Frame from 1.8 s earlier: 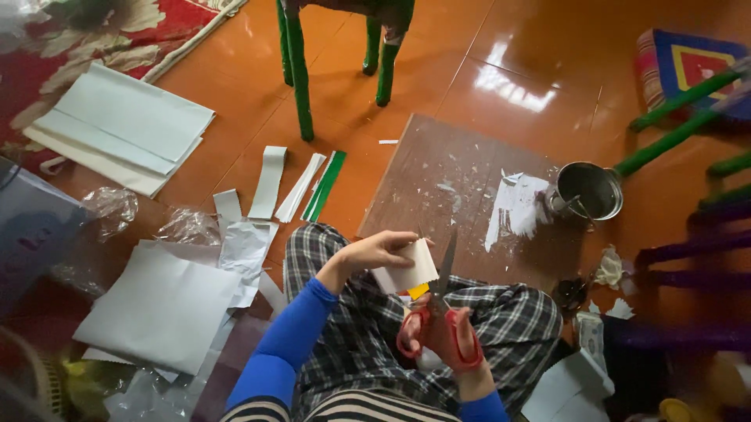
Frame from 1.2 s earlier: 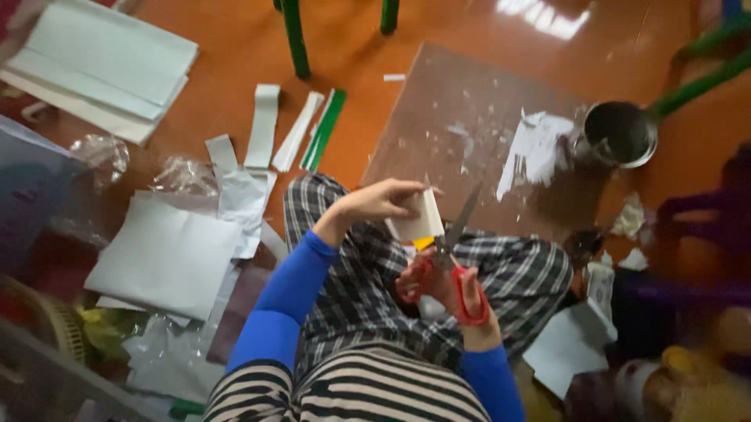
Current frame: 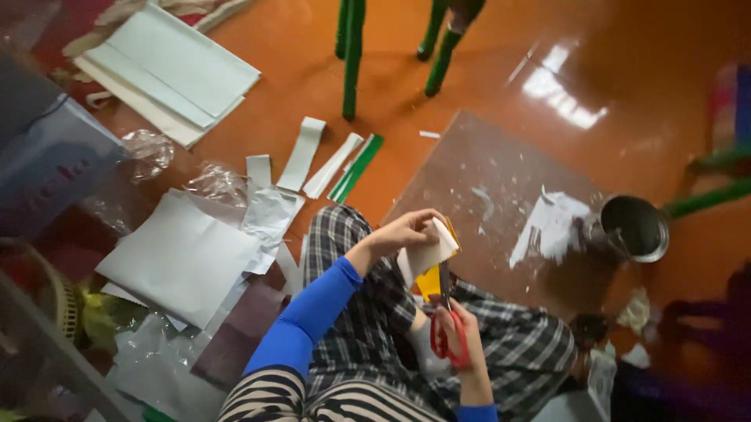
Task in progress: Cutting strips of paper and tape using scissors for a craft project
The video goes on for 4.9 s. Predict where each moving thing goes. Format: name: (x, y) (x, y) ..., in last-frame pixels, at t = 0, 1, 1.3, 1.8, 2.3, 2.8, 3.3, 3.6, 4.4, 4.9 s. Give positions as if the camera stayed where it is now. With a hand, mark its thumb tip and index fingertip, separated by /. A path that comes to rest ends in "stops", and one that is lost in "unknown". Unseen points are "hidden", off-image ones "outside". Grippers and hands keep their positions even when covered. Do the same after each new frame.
red-handled scissors: (447, 314) (511, 278) stops
yellow paper strip with white backing: (431, 251) (424, 261) (437, 268) (479, 324) (433, 288) (423, 301) (439, 282) (448, 278) (474, 316) (465, 315)
wide yellow paper piece: hidden (433, 285) (431, 289) (439, 202) (423, 220) (410, 235) (400, 247) stops
yellow paper strip with white backing: hidden hidden hidden hidden hidden hidden hidden hidden (458, 276) (437, 270)
left hand: (439, 241)/(448, 227) (418, 250)/(431, 249) (428, 264)/(443, 254) (441, 196)/(433, 147) (406, 323)/(437, 297) (435, 263)/(438, 253) (391, 213)/(390, 213) (148, 14)/outside (451, 300)/(478, 284) (389, 295)/(414, 287)
right hand: (438, 306)/(432, 314) (455, 266)/(462, 251) (456, 263)/(458, 256) (499, 282)/(490, 271) (448, 254)/(438, 252) (443, 269)/(431, 274) (450, 268)/(440, 268) (462, 263)/(453, 261) (495, 261)/(486, 263) (474, 267)/(474, 262)

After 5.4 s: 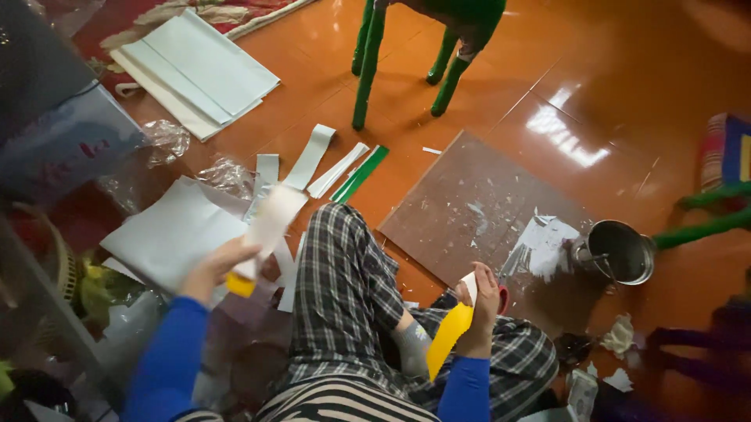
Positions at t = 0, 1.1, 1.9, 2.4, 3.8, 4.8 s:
yellow paper strip with white backing: (455, 325) (445, 303) (415, 253) (398, 249) (373, 237) (372, 263)
yellow paper strip with white backing: (266, 232) (212, 314) stops
left hand: (266, 255)/(267, 243) (436, 275)/(435, 276) (381, 217)/(392, 209) (364, 212)/(369, 203) (377, 211)/(372, 209) (397, 204)/(382, 211)
right hand: (478, 267)/(470, 262) (460, 267)/(455, 264) (438, 282)/(441, 276) (433, 277)/(433, 278) (380, 279)/(393, 276) (378, 283)/(378, 281)

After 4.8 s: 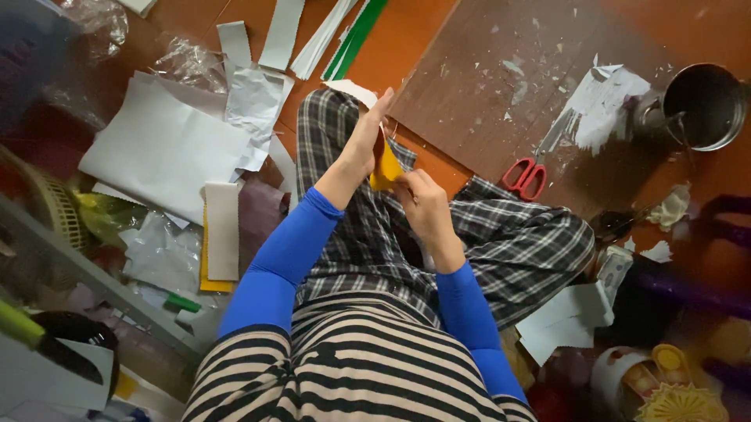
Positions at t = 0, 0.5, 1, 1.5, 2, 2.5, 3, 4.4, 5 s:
yellow paper strip with white backing: (384, 162) (384, 166) (383, 169) (395, 172) (415, 181) (434, 172) (437, 180) (393, 211) (388, 204)
yellow paper strip with white backing: (352, 93) (356, 94) (357, 96) (370, 104) (309, 169) (250, 173) (229, 254) (167, 317) (167, 317)
left hand: (409, 82)/(390, 90) (397, 96)/(382, 102) (395, 98)/(384, 105) (408, 94)/(407, 124) (417, 144)/(418, 128) (278, 176)/(277, 164) (213, 228)/(203, 227) (434, 196)/(442, 190) (419, 197)/(428, 200)
right hand: (393, 184)/(393, 182) (392, 185)/(395, 185) (388, 185)/(394, 184) (405, 175)/(411, 186) (429, 166)/(431, 160) (462, 156)/(463, 157) (460, 161)/(459, 158) (450, 176)/(445, 175) (434, 189)/(425, 181)

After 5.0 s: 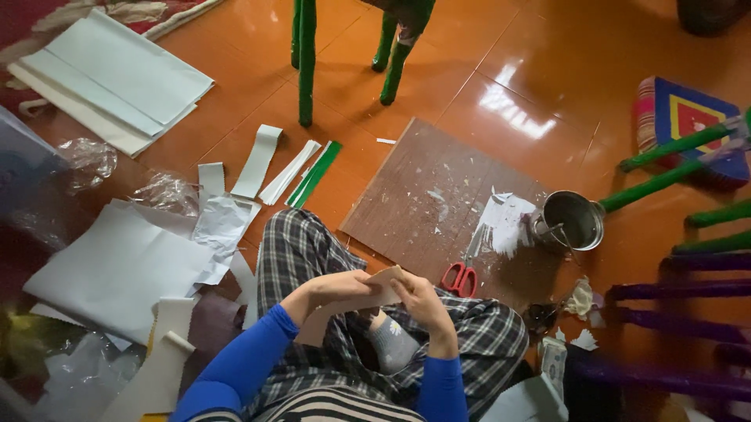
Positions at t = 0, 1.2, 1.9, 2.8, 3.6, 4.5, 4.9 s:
yellow paper strip with white backing: (350, 300) (383, 259) (373, 261) (371, 275) (356, 313) (342, 316) (344, 315)
left hand: (378, 293)/(385, 297) (333, 254)/(349, 231) (328, 248)/(338, 244) (287, 276)/(309, 283) (376, 319)/(375, 324) (372, 319)/(370, 321) (379, 312)/(372, 316)
right hand: (389, 280)/(381, 274) (434, 267)/(428, 264) (419, 275)/(417, 266) (423, 286)/(420, 281) (395, 298)/(393, 303) (400, 292)/(394, 294) (389, 281)/(383, 272)

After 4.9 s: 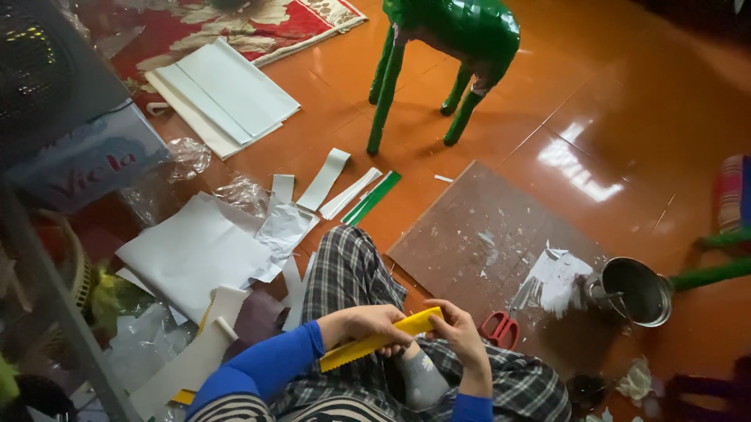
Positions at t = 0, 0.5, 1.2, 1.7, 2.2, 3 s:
yellow paper strip with white backing: (379, 339) (389, 339) (409, 339) (408, 337) (417, 311) (417, 322)
left hand: (413, 343)/(406, 346) (425, 341)/(418, 343) (443, 335)/(441, 339) (440, 334)/(437, 340) (448, 304)/(438, 312) (447, 316)/(439, 318)
right hand: (428, 314)/(423, 304) (439, 307)/(436, 307) (456, 306)/(454, 307) (457, 304)/(454, 306) (481, 297)/(473, 297) (439, 295)/(440, 292)

